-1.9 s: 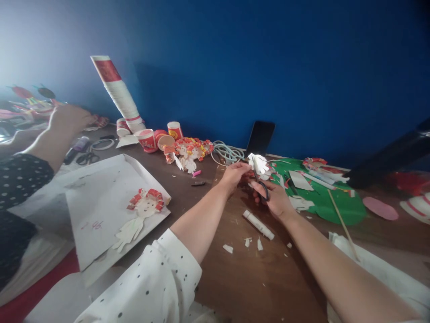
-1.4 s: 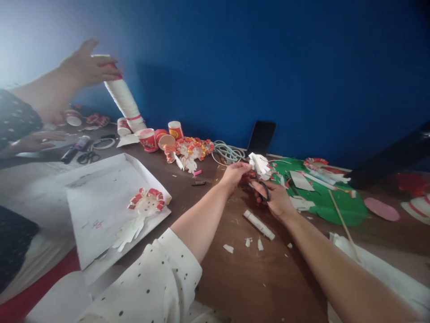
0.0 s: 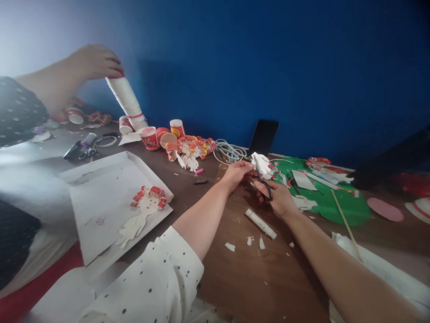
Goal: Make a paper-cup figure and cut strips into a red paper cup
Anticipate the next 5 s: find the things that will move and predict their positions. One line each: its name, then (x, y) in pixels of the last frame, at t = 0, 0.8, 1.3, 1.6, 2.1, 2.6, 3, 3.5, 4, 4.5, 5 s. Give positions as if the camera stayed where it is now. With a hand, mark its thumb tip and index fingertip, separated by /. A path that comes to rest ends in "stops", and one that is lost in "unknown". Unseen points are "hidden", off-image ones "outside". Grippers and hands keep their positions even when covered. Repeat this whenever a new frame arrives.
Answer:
black-handled scissors: (262, 182) (262, 181) (262, 182) (262, 181) (261, 182) (262, 182) (262, 182) (262, 181) (262, 181) (256, 184) (290, 170)
white paper body cutout: (261, 163) (262, 164) (262, 165) (262, 164) (263, 165) (264, 165) (264, 165) (263, 165) (263, 165) (252, 155) (263, 165)
left hand: (257, 165)/(252, 167) (259, 164)/(252, 167) (259, 165)/(253, 168) (260, 164)/(253, 168) (259, 165)/(253, 168) (260, 165)/(253, 169) (259, 165)/(253, 168) (259, 164)/(253, 168) (258, 165)/(253, 168) (246, 157)/(244, 161) (260, 168)/(254, 167)
right hand: (255, 182)/(254, 187) (255, 181)/(255, 189) (255, 180)/(256, 190) (256, 180)/(256, 190) (254, 182)/(252, 183) (255, 181)/(254, 189) (254, 181)/(254, 190) (256, 181)/(254, 188) (257, 180)/(256, 188) (249, 186)/(247, 186) (275, 169)/(280, 163)

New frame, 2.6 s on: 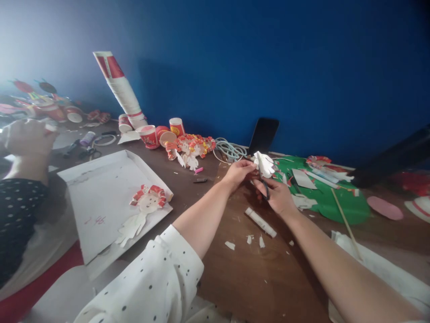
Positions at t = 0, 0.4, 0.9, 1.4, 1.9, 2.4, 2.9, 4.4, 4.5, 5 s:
black-handled scissors: (262, 180) (262, 180) (262, 180) (262, 180) (256, 183) (291, 168) (288, 170) stops
white paper body cutout: (264, 163) (264, 163) (264, 163) (263, 163) (252, 154) (263, 163) (270, 171) stops
left hand: (260, 164)/(253, 167) (259, 164)/(253, 167) (259, 163)/(253, 166) (258, 164)/(253, 167) (246, 156)/(244, 159) (260, 166)/(254, 166) (269, 172)/(263, 172) (264, 179)/(266, 174) (264, 177)/(265, 176) (268, 172)/(264, 173)
right hand: (255, 180)/(255, 188) (254, 180)/(254, 189) (257, 180)/(254, 187) (257, 179)/(256, 186) (250, 185)/(247, 185) (275, 168)/(281, 161) (275, 172)/(276, 165) stops

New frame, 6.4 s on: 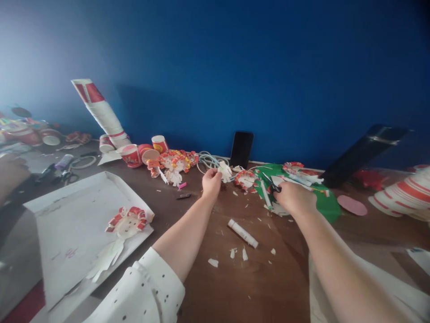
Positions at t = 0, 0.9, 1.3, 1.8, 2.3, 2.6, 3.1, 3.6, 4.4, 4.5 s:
black-handled scissors: (273, 185) (287, 186) (283, 188) (293, 193) stops
white paper body cutout: (225, 171) (229, 172) (229, 173) (243, 176) (248, 177) (256, 174) (264, 174) stops
left hand: (220, 174)/(221, 171) (224, 174)/(225, 172) (225, 174)/(226, 173) (240, 176)/(238, 172) (244, 179)/(243, 174) (240, 173)/(240, 172) (237, 179)/(234, 174) (243, 184)/(236, 174) (235, 174)/(228, 165) (234, 173)/(227, 163)
right hand: (274, 191)/(278, 192) (287, 190)/(289, 188) (286, 194)/(285, 191) (257, 177)/(258, 170) (245, 183)/(250, 190) (253, 180)/(256, 186) (263, 178)/(263, 185) (260, 177)/(261, 180) stops

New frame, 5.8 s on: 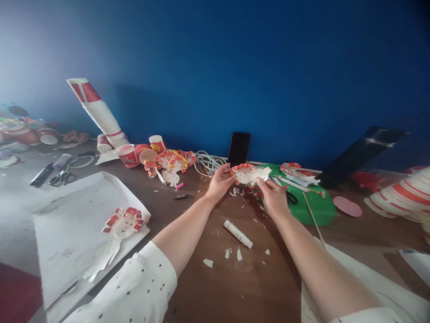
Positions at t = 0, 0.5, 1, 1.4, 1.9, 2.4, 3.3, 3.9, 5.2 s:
white paper body cutout: (259, 175) (259, 175) (263, 174) (266, 174) (268, 174) (244, 188) (233, 195) (231, 197) (229, 199)
paper figure head with red fringe: (243, 172) (242, 174) (238, 174) (235, 173) (230, 171) (229, 172) (234, 175) stops
left hand: (237, 176)/(230, 164) (243, 182)/(234, 166) (234, 181)/(229, 166) (233, 179)/(227, 165) (227, 175)/(226, 167) (230, 175)/(226, 170) (234, 180)/(232, 174) (235, 180)/(232, 174) (231, 180)/(229, 172)
right hand: (257, 178)/(254, 182) (256, 178)/(253, 183) (259, 177)/(258, 183) (262, 177)/(261, 182) (266, 175)/(263, 183) (246, 193)/(248, 200) (236, 200)/(236, 202) (235, 201)/(233, 202) (232, 204)/(230, 203)

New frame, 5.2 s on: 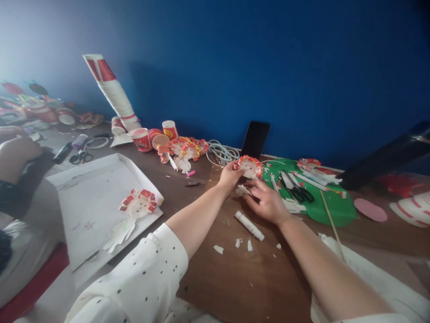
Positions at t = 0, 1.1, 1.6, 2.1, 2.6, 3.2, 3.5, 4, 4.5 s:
white paper body cutout: (243, 190) (242, 190) (242, 191) (249, 183) (250, 183) stops
right hand: (246, 195)/(243, 195) (246, 196)/(242, 193) (246, 196)/(242, 193) (249, 186)/(249, 191) (251, 182)/(250, 189) (253, 181)/(252, 186) (253, 181)/(252, 187) (253, 181)/(254, 189) (252, 181)/(255, 190)

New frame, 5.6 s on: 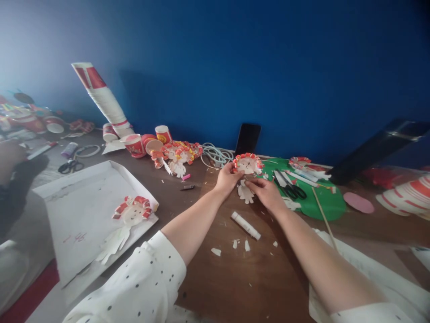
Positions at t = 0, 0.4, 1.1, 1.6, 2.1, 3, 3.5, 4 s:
paper figure head with red fringe: (248, 164) (253, 169) (253, 174) (253, 176) (251, 175) (248, 171) stops
left hand: (245, 171)/(241, 166) (250, 175)/(246, 169) (253, 176)/(247, 176) (251, 178)/(247, 179) (252, 178)/(246, 181) (252, 175)/(247, 171) (253, 177)/(250, 175) (252, 174)/(248, 174)
right hand: (245, 182)/(246, 184) (253, 175)/(253, 178) (252, 179)/(253, 178) (251, 180)/(253, 180) (250, 180)/(251, 178) (250, 179)/(251, 181) stops

